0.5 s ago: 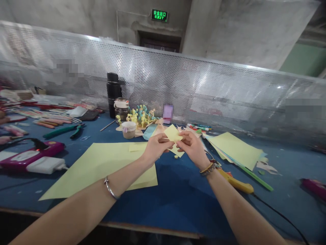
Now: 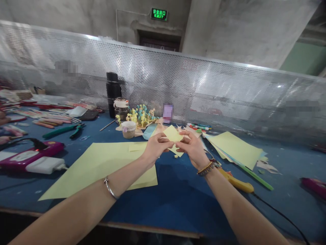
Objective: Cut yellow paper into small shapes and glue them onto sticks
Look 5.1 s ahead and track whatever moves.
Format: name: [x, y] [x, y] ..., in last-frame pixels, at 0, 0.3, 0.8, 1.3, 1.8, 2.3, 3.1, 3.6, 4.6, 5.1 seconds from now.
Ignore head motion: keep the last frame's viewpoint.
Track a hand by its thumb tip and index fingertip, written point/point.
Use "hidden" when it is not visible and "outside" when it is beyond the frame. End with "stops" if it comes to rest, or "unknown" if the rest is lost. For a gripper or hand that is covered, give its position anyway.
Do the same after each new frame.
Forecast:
right hand: [176, 143]/[180, 135] [177, 142]/[180, 134] [175, 143]/[180, 134] [175, 143]/[179, 134] [175, 143]/[174, 142] [176, 141]/[175, 141] [175, 141]/[179, 133] stops

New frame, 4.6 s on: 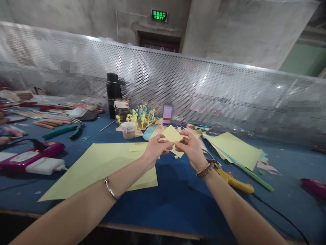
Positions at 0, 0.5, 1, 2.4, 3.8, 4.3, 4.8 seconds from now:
left hand: [176, 143]/[169, 140] [175, 143]/[169, 143] [175, 142]/[170, 134] [172, 142]/[170, 130] [172, 139]/[167, 129] stops

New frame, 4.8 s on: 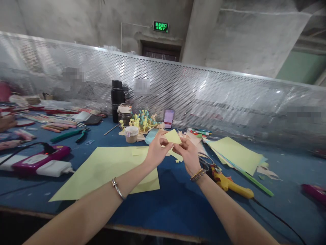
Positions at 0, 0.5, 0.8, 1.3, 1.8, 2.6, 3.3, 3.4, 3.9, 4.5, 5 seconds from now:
left hand: [172, 143]/[169, 132] [172, 144]/[169, 132] [172, 143]/[169, 133] [172, 143]/[170, 134] [172, 143]/[169, 134] [172, 143]/[169, 133] [174, 145]/[168, 135] [174, 144]/[167, 135] [173, 144]/[168, 148] stops
right hand: [174, 144]/[177, 140] [174, 145]/[176, 139] [174, 144]/[177, 139] [174, 144]/[176, 139] [174, 144]/[177, 139] [175, 144]/[176, 139] [174, 144]/[177, 140] [174, 144]/[177, 140] [174, 144]/[175, 147] stops

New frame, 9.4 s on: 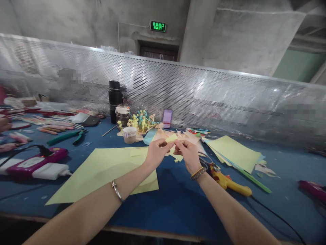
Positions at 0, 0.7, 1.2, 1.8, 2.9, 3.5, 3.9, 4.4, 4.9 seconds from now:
small yellow paper piece: [172, 138] [171, 140] [172, 140] [172, 140] [173, 141] [174, 142] [174, 142] [176, 144] [177, 144]
left hand: [174, 143]/[169, 151] [172, 143]/[170, 149] [173, 143]/[172, 148] [172, 142]/[172, 147] [172, 143]/[173, 147] [173, 144]/[175, 148] [174, 144]/[175, 147] [177, 144]/[176, 151] [179, 148]/[178, 151]

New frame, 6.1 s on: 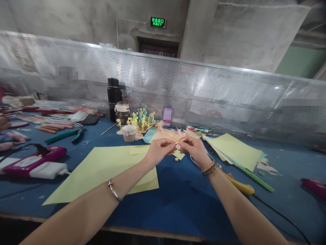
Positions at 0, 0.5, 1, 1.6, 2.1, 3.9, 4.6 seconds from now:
small yellow paper piece: [178, 142] [174, 141] [172, 140] [173, 140] [173, 139] [170, 139] [167, 138]
yellow hot glue gun: [233, 182] [233, 182] [233, 182] [233, 182] [233, 182] [227, 179] [205, 136]
left hand: [176, 144]/[176, 146] [177, 143]/[175, 143] [176, 141]/[174, 143] [172, 136]/[172, 139] [176, 141]/[174, 143] [173, 140]/[171, 143] [170, 138]/[169, 142]
right hand: [178, 143]/[178, 144] [178, 143]/[178, 144] [175, 145]/[175, 144] [176, 144]/[176, 145] [177, 144]/[176, 145] [238, 186]/[222, 173] [197, 137]/[195, 140]

